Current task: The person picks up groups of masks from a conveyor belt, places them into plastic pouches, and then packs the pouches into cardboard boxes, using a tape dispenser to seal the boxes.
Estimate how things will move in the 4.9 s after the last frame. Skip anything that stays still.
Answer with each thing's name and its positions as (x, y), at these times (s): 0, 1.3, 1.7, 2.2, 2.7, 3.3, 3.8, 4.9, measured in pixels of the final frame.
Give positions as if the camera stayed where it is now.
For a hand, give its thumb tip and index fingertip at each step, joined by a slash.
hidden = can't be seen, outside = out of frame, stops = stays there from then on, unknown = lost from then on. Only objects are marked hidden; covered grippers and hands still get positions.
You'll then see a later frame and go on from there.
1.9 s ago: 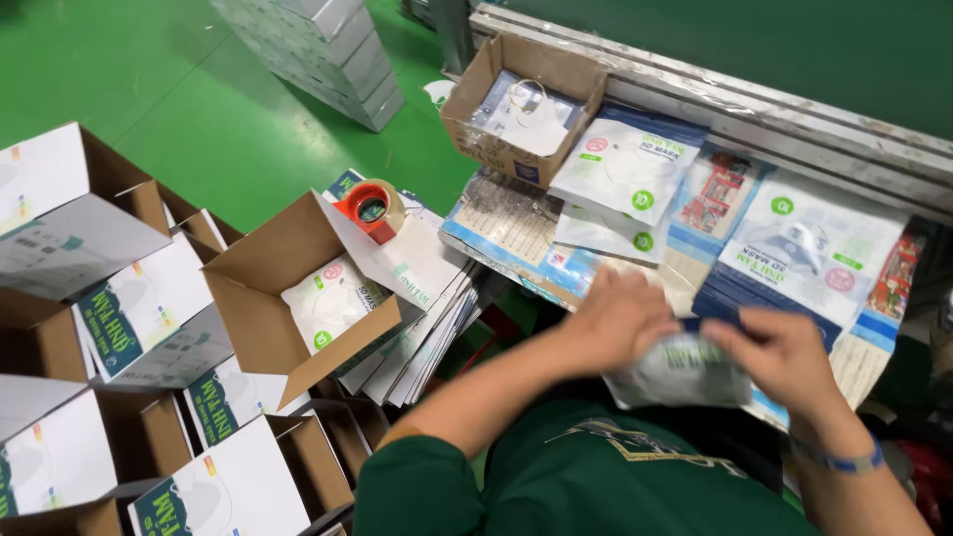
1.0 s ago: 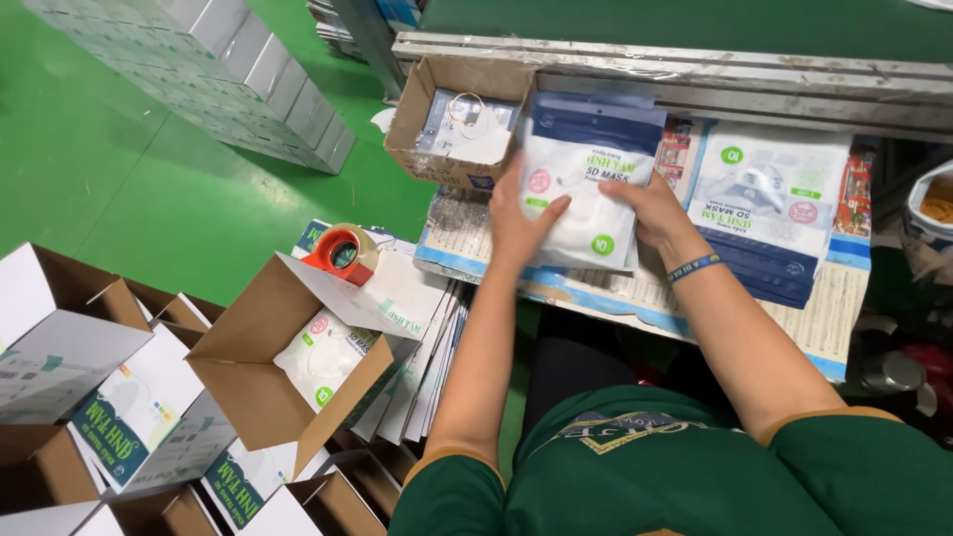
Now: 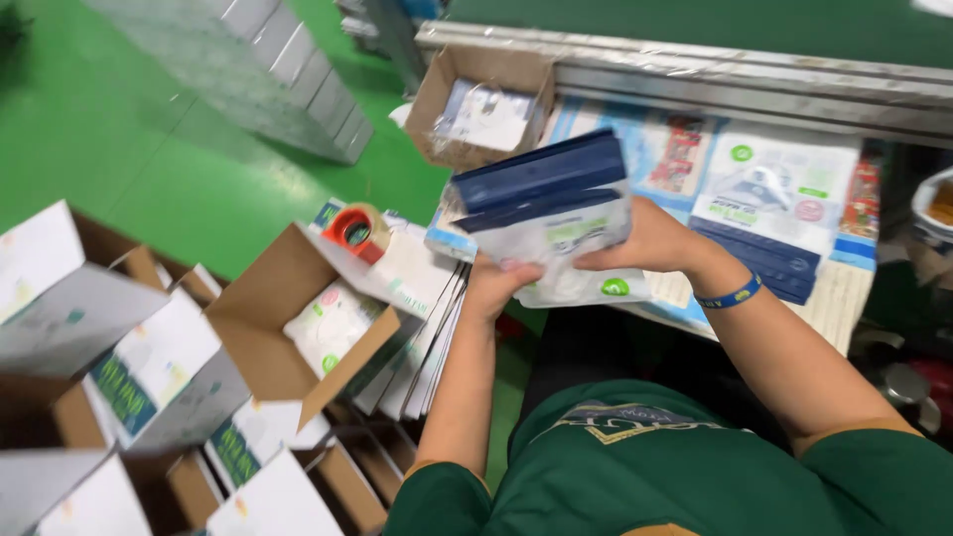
stack of filled mask pouches: (551, 223) (306, 341) (299, 352) (271, 366) hidden hidden hidden hidden
white printed cardboard box: (310, 323) (290, 350) (287, 366) (287, 357) (301, 346) (304, 345) (315, 332) (339, 323)
orange tape dispenser: (356, 232) (356, 232) (356, 232) (356, 232) (356, 232) (328, 254) (309, 202) (330, 291)
left hand: (538, 274)/(523, 229) (355, 339)/(322, 300) (334, 382)/(316, 351) (228, 409)/(163, 423) (312, 373)/(235, 324) (259, 365)/(255, 356) (266, 348)/(261, 341) (222, 346)/(244, 348)
right hand: (581, 269)/(564, 223) (333, 316)/(320, 296) (338, 341)/(319, 303) (319, 369)/(319, 349) (316, 271)/(321, 290) (347, 271)/(327, 256) (298, 195)/(330, 202) (302, 297)/(348, 285)

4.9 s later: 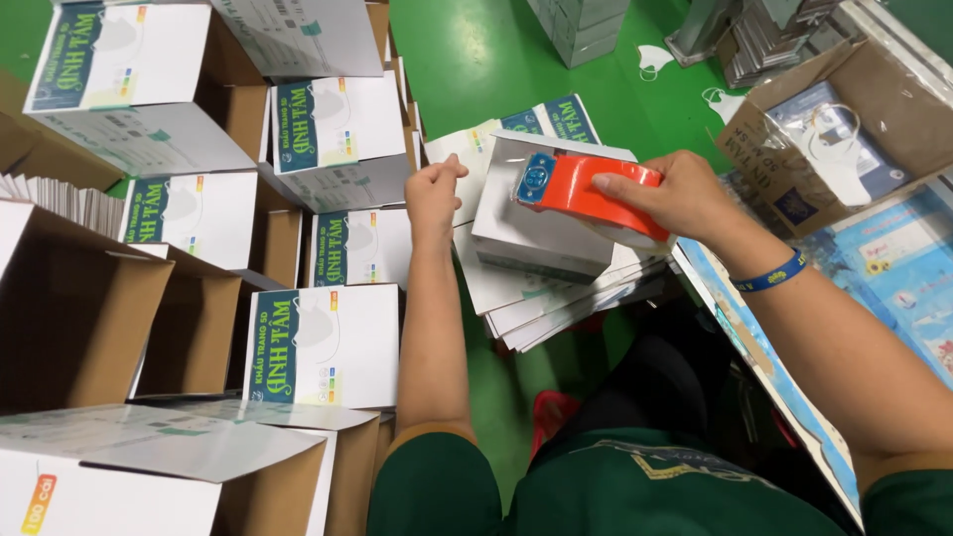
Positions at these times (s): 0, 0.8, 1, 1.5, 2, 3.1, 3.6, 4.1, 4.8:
white printed cardboard box: (548, 211) (548, 211) (548, 211) (548, 211) (546, 211) (556, 203) (557, 191) (547, 191) (595, 216)
orange tape dispenser: (596, 194) (608, 184) (589, 182) (582, 192) (584, 187) (700, 223) (716, 129) (549, 118) (581, 131)
left hand: (453, 154)/(465, 171) (467, 151)/(479, 174) (450, 164)/(465, 182) (470, 192)/(474, 207) (484, 181)/(472, 153) (515, 170)/(501, 140) (515, 170)/(508, 135) (507, 173)/(498, 141) (530, 195)/(516, 186)
right hand: (601, 186)/(632, 207) (605, 153)/(644, 171) (573, 164)/(636, 180) (566, 174)/(621, 187) (568, 172)/(619, 182) (686, 197)/(728, 217) (639, 152)/(654, 138) (564, 114)/(569, 117) (675, 234)/(637, 223)

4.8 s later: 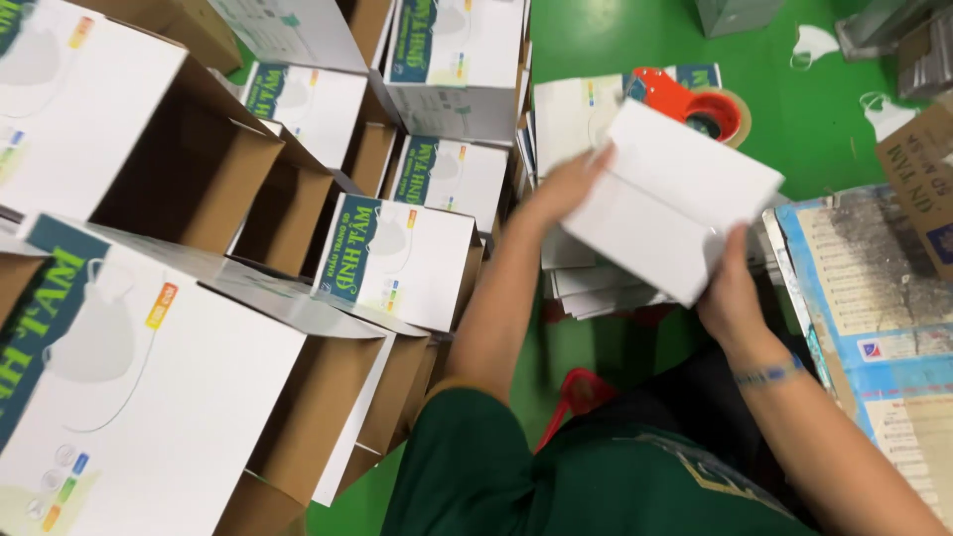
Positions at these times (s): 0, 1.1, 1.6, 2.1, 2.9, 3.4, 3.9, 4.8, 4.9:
white printed cardboard box: (670, 201) (725, 5) stops
white printed cardboard box: (320, 30) (320, 30) outside (578, 136) (637, 246) (650, 223) (670, 227) stops
left hand: (612, 160)/(599, 153) outside outside (471, 114)/(498, 85) (663, 361)/(667, 306) (684, 285)/(653, 268) (896, 436)/(844, 434) outside outside

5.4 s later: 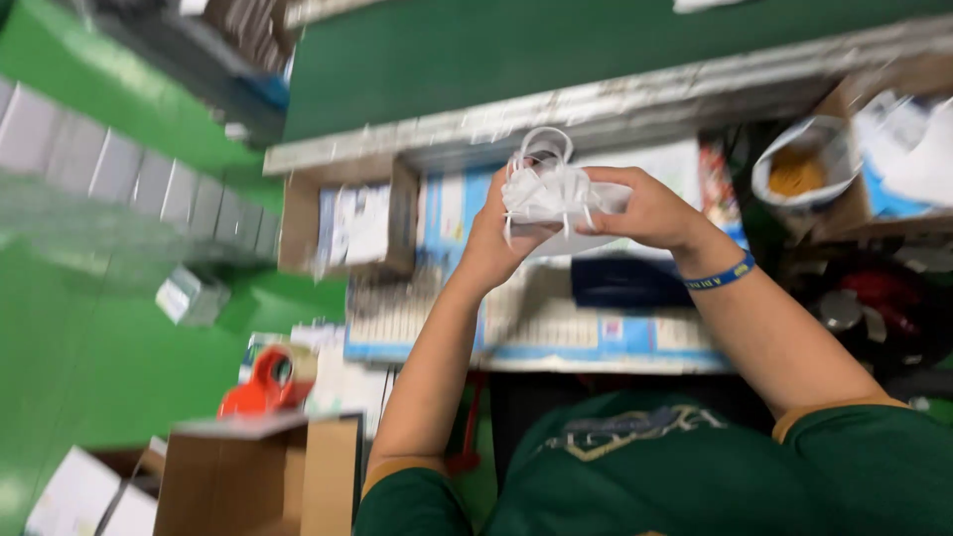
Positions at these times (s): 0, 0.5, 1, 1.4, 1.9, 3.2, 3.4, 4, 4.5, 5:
bunch of white masks: (558, 198) (536, 321) (580, 337) (592, 322) (610, 353) (584, 300) (586, 315) (675, 449) hidden hidden
white and navy mask pouch: (643, 238) (643, 238) (643, 238) (643, 238) (643, 238) (681, 256) (652, 261) (666, 450) (620, 381) (483, 259)
left hand: (560, 226)/(520, 159) (535, 336)/(495, 275) (549, 334)/(533, 311) (557, 363)/(551, 318) (591, 345)/(591, 293) (587, 278)/(590, 272) (587, 302)/(593, 287) (666, 457)/(679, 438) (588, 376)/(575, 355) (526, 137)/(493, 88)
right hand: (593, 206)/(573, 168) (555, 329)/(551, 305) (568, 330)/(575, 317) (592, 350)/(576, 325) (690, 279)/(683, 262) (599, 316)/(591, 273) (604, 328)/(592, 290) (639, 463)/(606, 405) (615, 360)/(623, 360) (629, 60)/(632, 37)

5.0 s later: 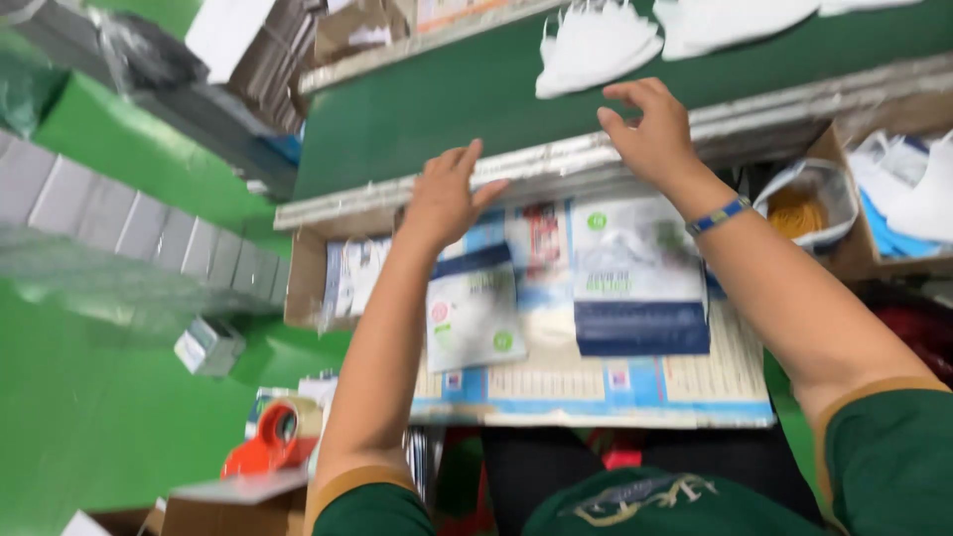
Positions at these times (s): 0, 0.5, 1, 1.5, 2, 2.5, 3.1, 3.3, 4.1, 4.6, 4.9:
bunch of white masks: (596, 51) (595, 40) (567, 345) (574, 405) (580, 414) (631, 403) (594, 358) (581, 360) (500, 399) (516, 349) (510, 365)
white and navy mask pouch: (637, 275) (637, 275) (637, 275) (637, 275) (637, 275) (637, 275) (644, 248) (639, 295) (614, 293) (597, 331) (538, 350)
left hand: (506, 191)/(477, 147) (588, 60)/(552, 48) (545, 371)/(502, 294) (566, 412)/(545, 357) (558, 425)/(560, 397) (622, 396)/(623, 323) (575, 360)/(586, 328) (559, 348)/(569, 321) (501, 375)/(508, 349) (521, 349)/(522, 338) (496, 385)/(511, 371)
right hand: (598, 120)/(600, 100) (595, 89)/(616, 66) (605, 361)/(584, 326) (598, 402)/(584, 379) (587, 446)/(571, 405) (643, 317)/(652, 315) (611, 289)/(602, 277) (611, 308)/(600, 298) (586, 332)/(575, 310) (543, 395)/(545, 336) (530, 423)/(526, 367)

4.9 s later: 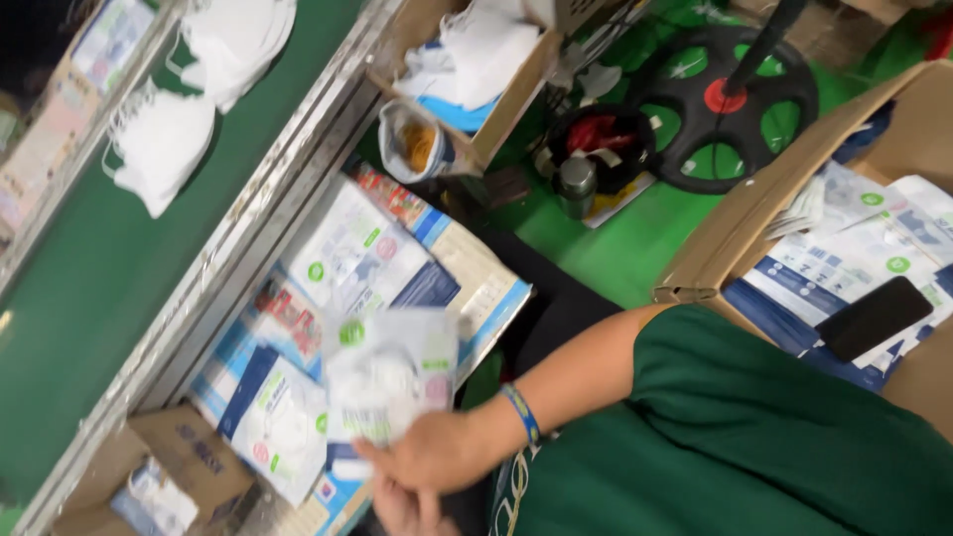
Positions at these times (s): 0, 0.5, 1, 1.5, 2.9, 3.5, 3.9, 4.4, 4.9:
white and navy mask pouch: (387, 390) (510, 442) (444, 444) (264, 450) stops
bunch of white masks: (161, 146) (161, 146) (161, 146) (161, 146) (425, 428) (418, 425) (449, 418) (490, 371) (492, 371)
left hand: (386, 447)/(391, 420) (497, 485)/(494, 454) (398, 468)/(393, 463) (206, 372)/(165, 354) (423, 441)/(361, 428) (415, 475)/(398, 441) (409, 435)/(392, 397) (479, 379)/(455, 353) (481, 378)/(453, 362)
right hand: (408, 479)/(363, 444) (472, 493)/(451, 471) (414, 438)/(410, 430) (284, 307)/(257, 292) (434, 418)/(406, 408) (461, 463)/(413, 437) (421, 312)/(415, 304) (405, 305)/(386, 304) (414, 302)/(391, 299)

